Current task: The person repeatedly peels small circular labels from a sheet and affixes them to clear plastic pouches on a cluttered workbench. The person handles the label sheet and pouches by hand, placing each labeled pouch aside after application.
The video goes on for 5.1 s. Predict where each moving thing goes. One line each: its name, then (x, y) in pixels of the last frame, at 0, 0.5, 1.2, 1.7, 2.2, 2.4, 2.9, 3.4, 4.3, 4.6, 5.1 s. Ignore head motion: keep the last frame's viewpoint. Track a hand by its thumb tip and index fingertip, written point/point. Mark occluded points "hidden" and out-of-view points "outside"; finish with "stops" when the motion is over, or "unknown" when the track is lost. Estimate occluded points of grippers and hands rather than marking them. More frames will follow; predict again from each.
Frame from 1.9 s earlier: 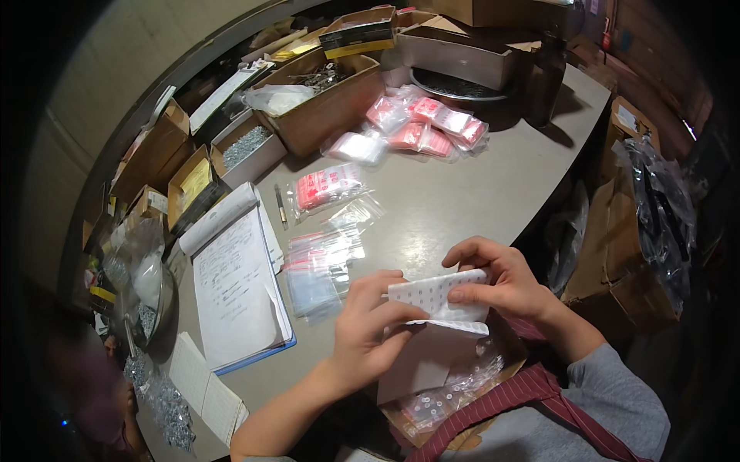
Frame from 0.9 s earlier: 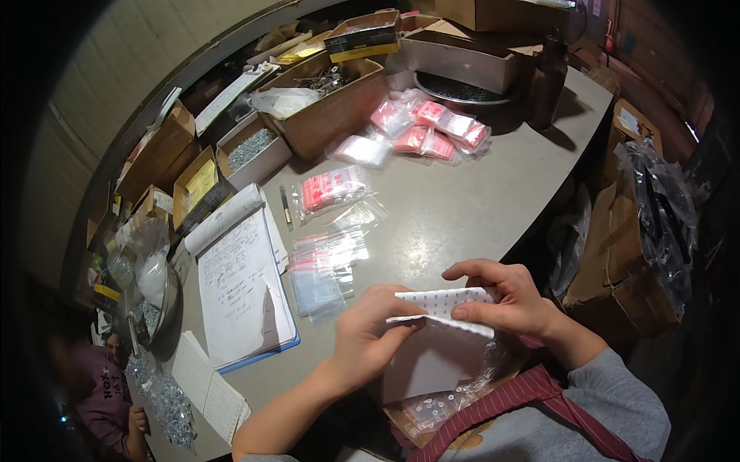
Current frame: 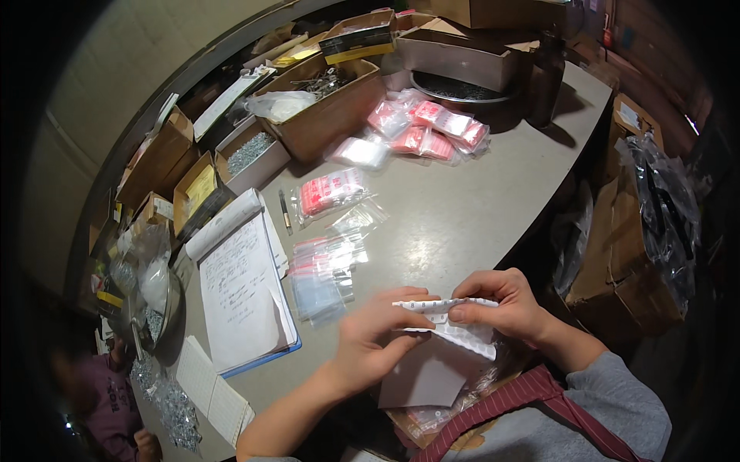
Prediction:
white sheet of round labels: (437, 346) (438, 336) (443, 335) (441, 334) (450, 337) (450, 336) (422, 345) (419, 344) (425, 336) (421, 340) (428, 342)
clear zip pouch: (364, 215) (364, 215) (364, 215) (364, 215) (364, 215) (364, 215) hidden hidden (383, 208) stops
left hand: (413, 333)/(425, 318) (405, 326)/(413, 315) (407, 322)/(412, 313) (402, 321)/(409, 309) (399, 334)/(412, 319) (399, 331)/(409, 318) (402, 310)/(395, 310) (401, 303)/(394, 303) (429, 310)/(420, 302) (425, 310)/(415, 305) (431, 314)/(422, 306)
right hand: (456, 317)/(452, 309) (461, 307)/(463, 297) (476, 286)/(484, 276) (475, 283)/(476, 276) (487, 289)/(484, 284) (483, 288)/(473, 267) (466, 303)/(455, 282) (460, 290)/(448, 282) (384, 216)/(396, 205) (360, 236)/(361, 228) (382, 219)/(382, 198)

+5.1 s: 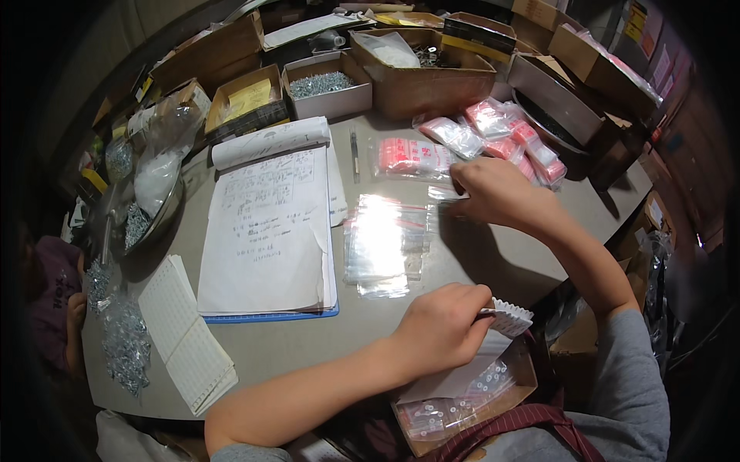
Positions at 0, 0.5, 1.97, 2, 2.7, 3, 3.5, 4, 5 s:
white sheet of round labels: (478, 346) (481, 348) (475, 343) (474, 343) (481, 344) (482, 348) (480, 347) (480, 350) (495, 360)
clear zip pouch: (449, 194) (496, 197) (496, 197) (496, 197) (498, 201) hidden hidden hidden hidden
clear zip pouch: hidden (402, 234) (465, 231) (465, 231) (465, 231) (465, 231) (465, 231) (465, 231) (487, 241)
left hand: (488, 319)/(484, 309) (489, 322)/(486, 311) (469, 314)/(469, 302) (471, 314)/(468, 301) (481, 321)/(475, 313) (485, 325)/(487, 308) (487, 328)/(491, 310) (486, 329)/(491, 312) (484, 345)/(500, 333)
right hand: (454, 209)/(461, 189) (406, 233)/(407, 218) (515, 308)/(514, 297) (516, 309)/(514, 298) (489, 194)/(492, 191) (475, 200)/(475, 189) (474, 201)/(474, 194) (475, 200)/(476, 181) (494, 251)/(481, 194)

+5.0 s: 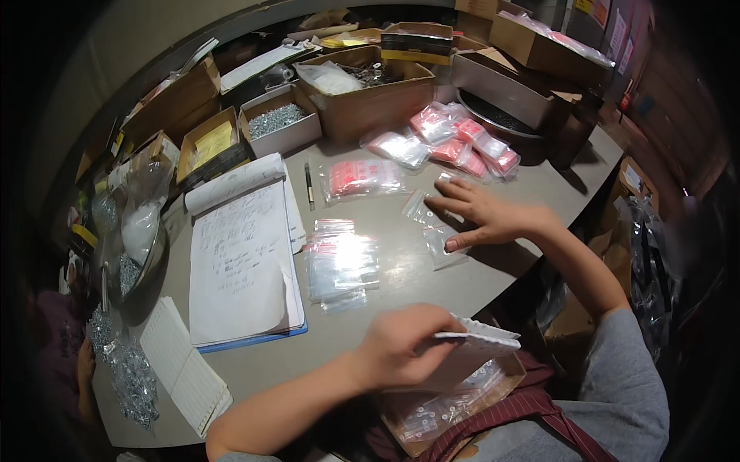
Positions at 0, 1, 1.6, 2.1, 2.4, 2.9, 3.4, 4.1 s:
white sheet of round labels: (459, 356) (426, 332) (416, 355) (408, 355) (399, 353) (415, 365) (419, 364) (441, 361)
clear zip pouch: hidden hidden hidden hidden hidden (344, 267) (410, 252) (407, 250)
left hand: (447, 343)/(459, 329) (397, 285)/(387, 284) (391, 317)/(385, 309) (391, 306)/(386, 306) (385, 294)/(388, 305) (419, 341)/(417, 329) (410, 340)/(417, 330) (449, 334)/(443, 327)
right hand: (452, 251)/(431, 199) (495, 295)/(486, 300) (433, 314)/(429, 297) (427, 301)/(413, 288) (433, 316)/(419, 302) (356, 269)/(349, 261) (413, 257)/(411, 255) (417, 255)/(415, 253)

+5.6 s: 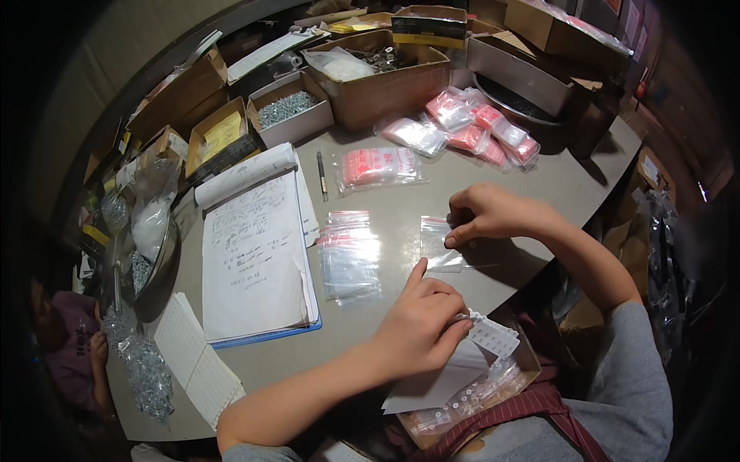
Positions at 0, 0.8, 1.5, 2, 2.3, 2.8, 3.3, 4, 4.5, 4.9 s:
white sheet of round labels: (456, 363) (454, 362) (456, 358) (466, 343) stops
clear zip pouch: (442, 240) (476, 238) (476, 238) (476, 238) (476, 238) (485, 241) (484, 234) stops
clear zip pouch: hidden (409, 245) (429, 246) (446, 246) (446, 246) (446, 246) (445, 248) (454, 248) stops
left hand: (465, 326)/(460, 317) (466, 325)/(459, 316) (462, 330)/(458, 316) (453, 315)/(451, 305) (452, 320)/(457, 312) (456, 324)/(456, 313) (455, 325)/(456, 312) (455, 318)/(452, 308) (459, 324)/(456, 313) (457, 327)/(460, 313)
right hand: (452, 234)/(461, 222) (450, 235)/(420, 237) (411, 257)/(397, 231) (482, 284)/(472, 264) (489, 306)/(481, 288) (491, 239)/(490, 228) (465, 241)/(471, 227) (486, 316)/(480, 295) (476, 310)/(471, 297) (411, 232)/(414, 226)

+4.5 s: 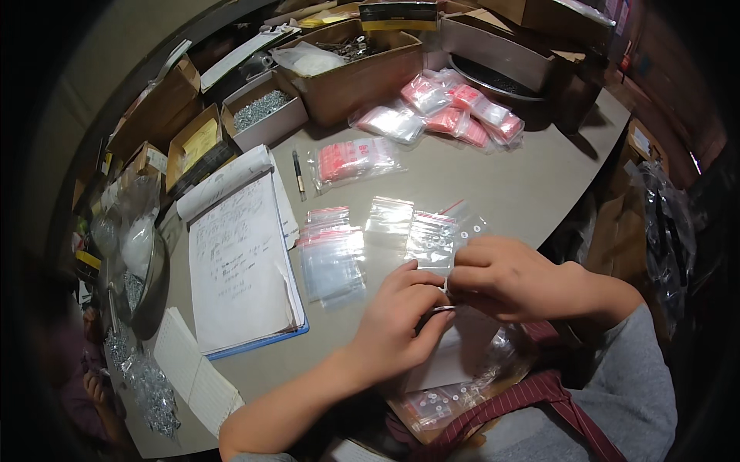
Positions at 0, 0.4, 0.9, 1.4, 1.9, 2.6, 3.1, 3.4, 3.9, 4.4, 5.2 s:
white sheet of round labels: (453, 343) (455, 342) (471, 341) (436, 340) (414, 326) (442, 346) (441, 349) (445, 341) (442, 345) (444, 362) (444, 339)
clear zip pouch: (388, 218) (384, 225) (422, 218) hidden hidden hidden hidden hidden hidden hidden hidden
clear zip pouch: hidden hidden hidden hidden hidden hidden (375, 236) (399, 246) (396, 211) (435, 194) (486, 185)
clear zip pouch: hidden hidden hidden hidden hidden hidden hidden hidden (375, 206) (405, 204) (458, 203)
clear zip pouch: hidden hidden hidden hidden hidden hidden hidden hidden (383, 248) (392, 249) (369, 240)
left hand: (449, 317)/(445, 306) (448, 319)/(448, 305) (450, 333)/(455, 323) (347, 324)/(349, 296) (368, 283)/(363, 273) (428, 313)/(423, 305) (435, 325)/(435, 313) (432, 318)/(429, 306) (426, 316)/(424, 307) (433, 325)/(428, 317) (416, 310)/(414, 303)
right hand: (466, 300)/(459, 288) (392, 225)/(394, 218) (420, 210)/(415, 185) (456, 326)/(435, 320) (478, 279)/(462, 253) (374, 239)/(356, 228) (403, 280)/(350, 224) (435, 289)/(390, 228) (407, 251)/(373, 216) (445, 231)/(417, 208) (467, 306)/(450, 282)

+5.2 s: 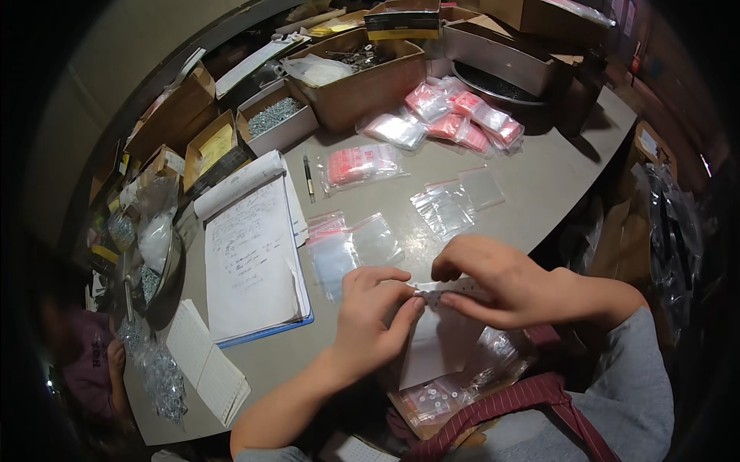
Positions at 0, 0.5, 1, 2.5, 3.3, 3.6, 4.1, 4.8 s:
white sheet of round labels: (439, 333) (437, 337) (442, 333) (430, 349) (440, 334) (440, 334) (434, 332) (436, 339)
clear zip pouch: (451, 203) (451, 203) (451, 203) (451, 203) (438, 211) (445, 205) (458, 193) (458, 193)
right hand: (461, 301)/(445, 278) (457, 300)/(446, 286) (495, 189)/(497, 183) (445, 313)/(432, 300) (432, 207)/(432, 193) (387, 235)/(382, 223) (435, 255)/(439, 237) (503, 297)/(496, 287)

